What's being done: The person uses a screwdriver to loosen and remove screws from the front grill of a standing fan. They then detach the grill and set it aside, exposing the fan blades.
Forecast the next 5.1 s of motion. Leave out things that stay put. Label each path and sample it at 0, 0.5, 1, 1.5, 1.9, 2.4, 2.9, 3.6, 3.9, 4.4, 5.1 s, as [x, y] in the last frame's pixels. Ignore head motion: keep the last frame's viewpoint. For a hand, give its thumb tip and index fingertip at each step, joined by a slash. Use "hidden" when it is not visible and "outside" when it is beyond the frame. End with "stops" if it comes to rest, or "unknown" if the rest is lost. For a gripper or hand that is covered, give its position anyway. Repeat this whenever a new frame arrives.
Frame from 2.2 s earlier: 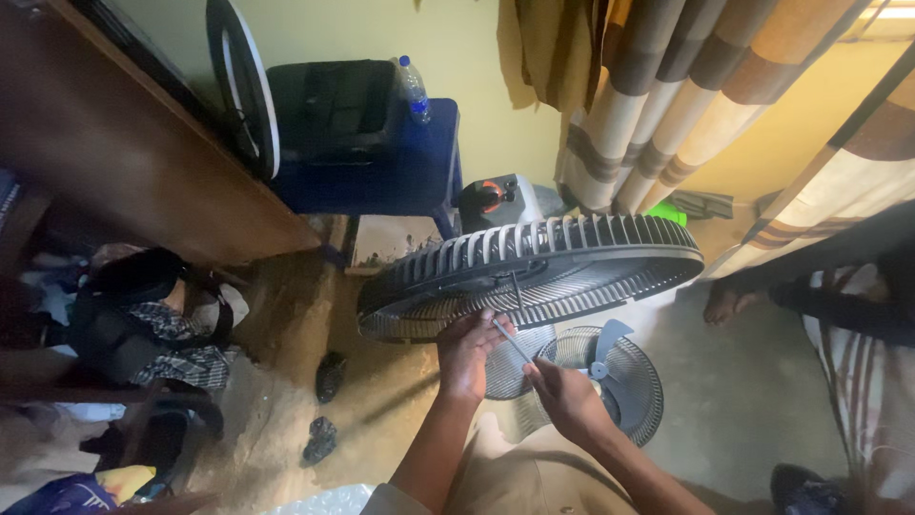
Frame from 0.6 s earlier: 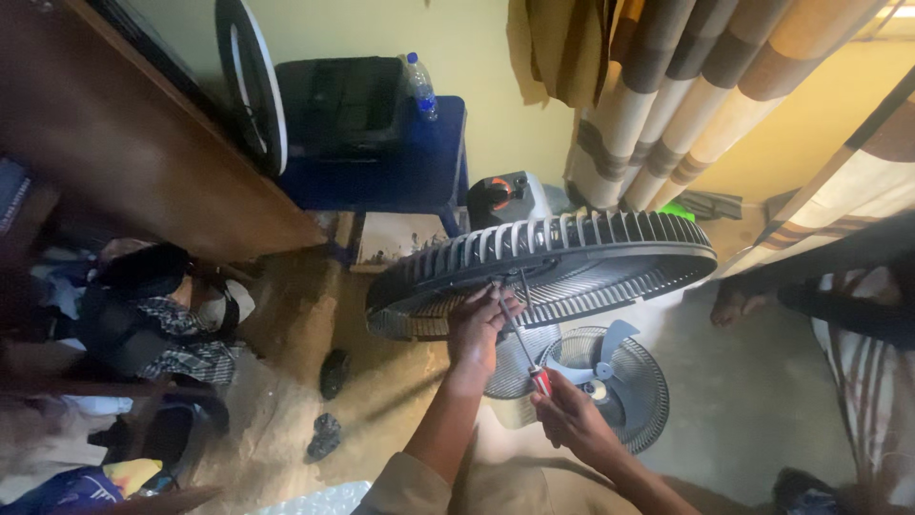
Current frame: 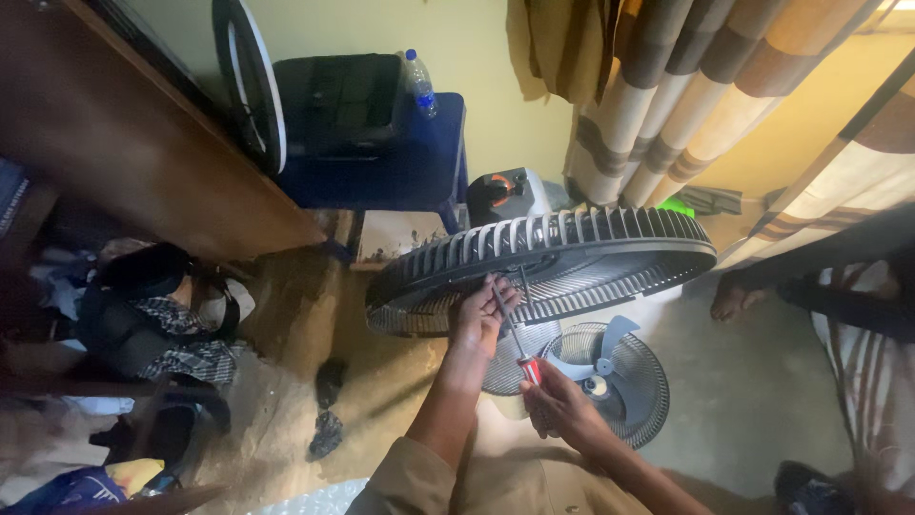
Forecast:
red and white handled screwdriver: [525, 359] [522, 357] [514, 356] [529, 356] [518, 349] [518, 345] [515, 349] [512, 341] [510, 347] [504, 348] [495, 351]
black standing fan with rear grill: [536, 267] [536, 267] [532, 265] [537, 264] [534, 255] [528, 255] [531, 256] [530, 248] [529, 254] [527, 258] [524, 263]
left hand: [489, 285]/[494, 279] [477, 297]/[491, 298] [444, 324]/[444, 310] [444, 337]/[431, 315] [445, 337]/[422, 312] [442, 331]/[444, 326] [440, 322]/[445, 323] [442, 317]/[444, 319] [439, 317]/[440, 314] [486, 319]/[503, 307] [508, 295]/[518, 296]
right hand: [525, 384]/[519, 375] [516, 387]/[520, 372] [519, 391]/[507, 366] [533, 386]/[539, 379] [520, 396]/[534, 375] [550, 369]/[530, 370] [525, 371]/[520, 375] [503, 382]/[516, 367] [518, 369]/[513, 378] [514, 377]/[503, 372] [496, 370]/[487, 377]

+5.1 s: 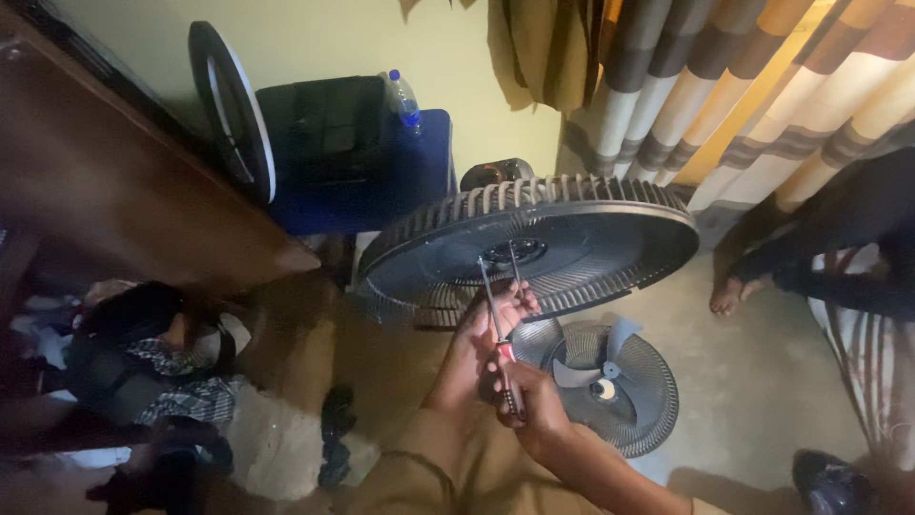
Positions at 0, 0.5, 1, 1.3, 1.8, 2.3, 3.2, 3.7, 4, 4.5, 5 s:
left hand: [509, 288]/[519, 289] [511, 292]/[521, 293] [519, 290]/[525, 290] [499, 304]/[519, 293] [514, 289]/[523, 291] [520, 285]/[525, 288] [516, 291]/[526, 297] stops
right hand: [506, 362]/[497, 371] [514, 362]/[496, 374] [517, 370]/[516, 380] [517, 373]/[516, 367] [528, 351]/[521, 387] [521, 366]/[506, 376] [501, 372]/[510, 375] [501, 385]/[509, 374] [512, 371]/[505, 371] [508, 381]/[517, 370] [524, 359]/[500, 375]

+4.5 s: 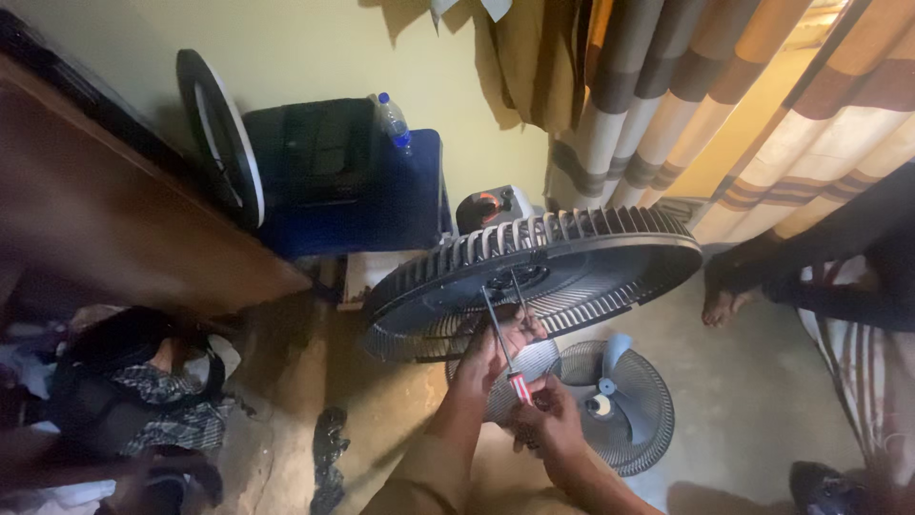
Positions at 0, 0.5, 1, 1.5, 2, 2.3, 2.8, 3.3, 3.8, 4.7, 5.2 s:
red and white handled screwdriver: [513, 373] [512, 371] [510, 374] [510, 372] [510, 377] [509, 377] [512, 374] [503, 376] [510, 373] [498, 372] [494, 371]
left hand: [521, 312]/[526, 314] [515, 315]/[521, 319] [516, 313]/[522, 318] [517, 311]/[525, 316] [516, 316]/[525, 321] [517, 320]/[522, 321] [517, 314]/[524, 318] [518, 316]/[521, 316] [491, 339]/[512, 350] [499, 349]/[498, 358] [485, 353]/[495, 348]
right hand: [517, 406]/[525, 395] [533, 384]/[509, 400] [520, 395]/[508, 407] [514, 397]/[515, 399] [504, 398]/[506, 398] [522, 377]/[502, 399] [520, 383]/[509, 396] [502, 396]/[491, 395] [514, 402]/[508, 401] [502, 418]/[489, 406] [506, 409]/[487, 404]

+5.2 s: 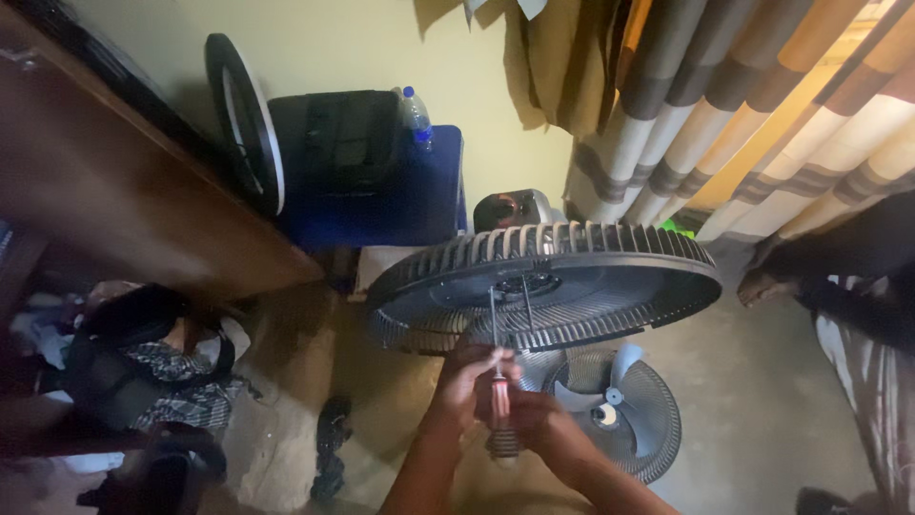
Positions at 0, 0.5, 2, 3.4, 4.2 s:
red and white handled screwdriver: [499, 378] [502, 377] [508, 378] hidden [719, 411]
black standing fan with rear grill: [539, 285] [539, 285] [539, 285] [531, 311] [534, 284]
left hand: [491, 358]/[501, 354] [491, 355]/[510, 360] [503, 353]/[511, 359] [531, 323]/[543, 329] [534, 305]/[541, 303]
right hand: [509, 417]/[490, 410] [501, 414]/[493, 415] [509, 418]/[498, 417] outside [654, 422]/[651, 413]

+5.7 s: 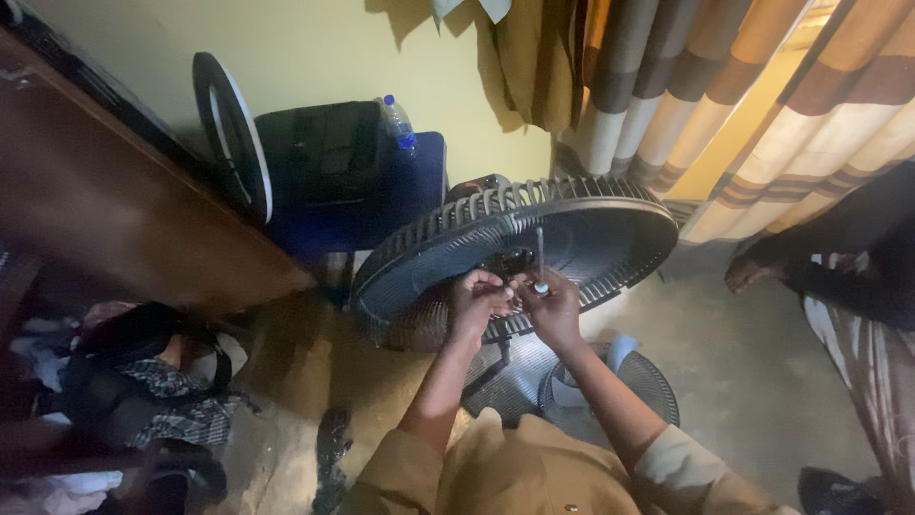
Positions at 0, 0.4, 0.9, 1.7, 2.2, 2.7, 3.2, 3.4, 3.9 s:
red and white handled screwdriver: [540, 279] [546, 290] [533, 319] [541, 357] [544, 362] [543, 364] [532, 360] [527, 359] [524, 355]
black standing fan with rear grill: [512, 260] [521, 268] [514, 283] [504, 280] stops
left hand: [508, 291]/[499, 283] [500, 284]/[500, 288] [505, 298]/[511, 305] [496, 294]/[495, 293] [495, 298]/[496, 297] [497, 297]/[498, 299] [497, 279]/[500, 279] stops
right hand: [516, 284]/[518, 281] [517, 292]/[517, 290] [513, 323]/[522, 308] [545, 362]/[533, 365] [548, 366]/[535, 377] [551, 368]/[536, 380] [533, 354]/[519, 371] [528, 351]/[515, 367] [525, 349]/[509, 362]

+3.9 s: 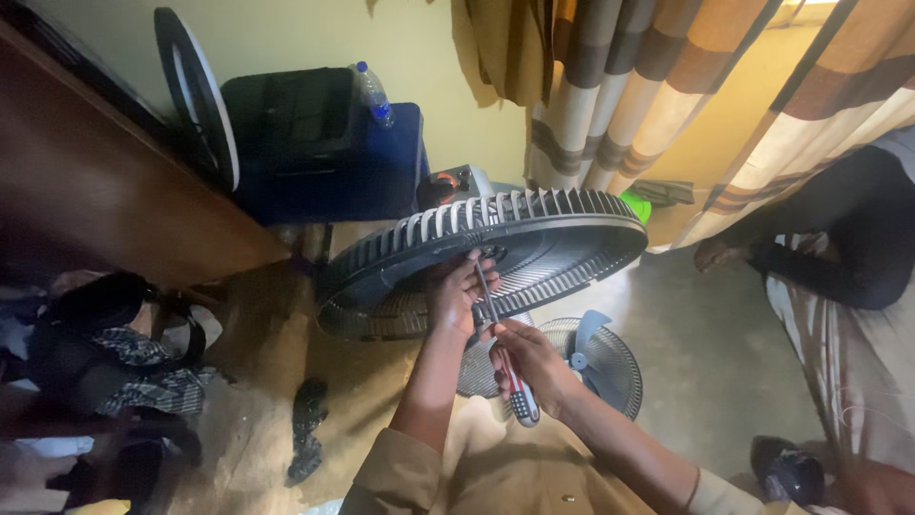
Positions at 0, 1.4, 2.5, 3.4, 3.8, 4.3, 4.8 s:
red and white handled screwdriver: [499, 333] [501, 330] [513, 323] [511, 311] [520, 310] stops
black standing fan with rear grill: [482, 259] [474, 247] [475, 246] [466, 242] [475, 240] stops
left hand: [472, 262]/[477, 254] [462, 247]/[471, 244] [464, 241]/[473, 239] [452, 258]/[456, 265] [478, 261]/[482, 266] stops
right hand: [500, 327]/[484, 340] [502, 361]/[497, 314] [522, 344]/[512, 325] [528, 337]/[521, 315] [529, 344]/[529, 314] [532, 341]/[542, 318] [525, 350]/[535, 326]

